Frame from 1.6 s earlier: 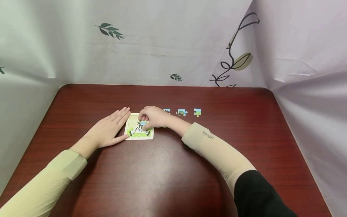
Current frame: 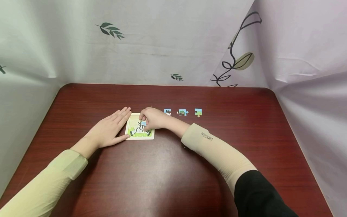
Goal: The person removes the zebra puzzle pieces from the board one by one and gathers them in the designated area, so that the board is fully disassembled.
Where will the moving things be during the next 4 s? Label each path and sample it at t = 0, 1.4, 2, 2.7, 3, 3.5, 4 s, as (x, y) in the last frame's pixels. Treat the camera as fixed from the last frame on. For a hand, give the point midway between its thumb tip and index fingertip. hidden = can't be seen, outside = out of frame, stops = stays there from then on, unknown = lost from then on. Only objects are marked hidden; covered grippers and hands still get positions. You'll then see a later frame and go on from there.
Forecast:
zebra-striped puzzle piece with blue patch: (142, 125) (147, 123) (174, 121) (184, 126) stops
right hand: (138, 126) (144, 117) (172, 115) (182, 121) (183, 125) (182, 127) (169, 122)

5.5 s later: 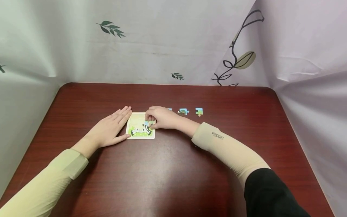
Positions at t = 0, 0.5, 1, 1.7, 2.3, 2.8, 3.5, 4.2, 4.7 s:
blue and green zebra tail puzzle piece: (149, 124) (147, 124) (150, 122) (171, 120) (196, 122) (202, 125) stops
right hand: (145, 125) (143, 124) (147, 121) (169, 118) (195, 120) (200, 122) (201, 125) (174, 125) (151, 130)

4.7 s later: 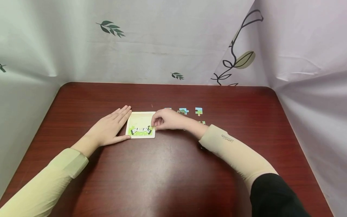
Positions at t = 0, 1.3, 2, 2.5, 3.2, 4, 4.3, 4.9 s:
green corner puzzle piece with zebra front leg: (133, 131) (133, 131) (133, 131) (133, 131) (133, 131) (147, 125) (160, 130) (170, 139)
right hand: (151, 129) (129, 131) (129, 131) (129, 131) (126, 128) (142, 122) (155, 127) (166, 135)

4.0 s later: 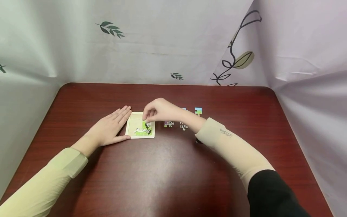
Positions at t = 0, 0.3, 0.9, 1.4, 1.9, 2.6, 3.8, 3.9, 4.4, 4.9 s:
green corner puzzle piece with zebra front leg: (146, 125) (159, 130) (170, 138) stops
right hand: (142, 122) (155, 127) (165, 135) (165, 134) (164, 137) (158, 131) (137, 132) stops

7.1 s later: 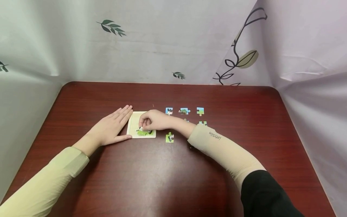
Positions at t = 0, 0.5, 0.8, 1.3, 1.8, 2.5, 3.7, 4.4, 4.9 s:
green edge puzzle piece with zebra belly: (143, 132) (156, 128) (170, 129) (185, 136) (186, 138) stops
right hand: (138, 129) (152, 127) (167, 128) (181, 135) (183, 137) (175, 133) (145, 131) (145, 132) (144, 129)

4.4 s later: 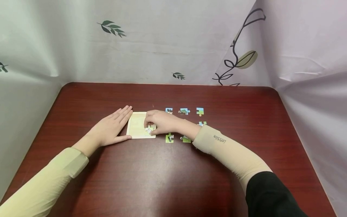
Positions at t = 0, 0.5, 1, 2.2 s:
green corner puzzle piece with zebra hind leg: (150, 130) (149, 131) (163, 127) (205, 138)
right hand: (145, 132) (143, 130) (160, 125) (203, 136)

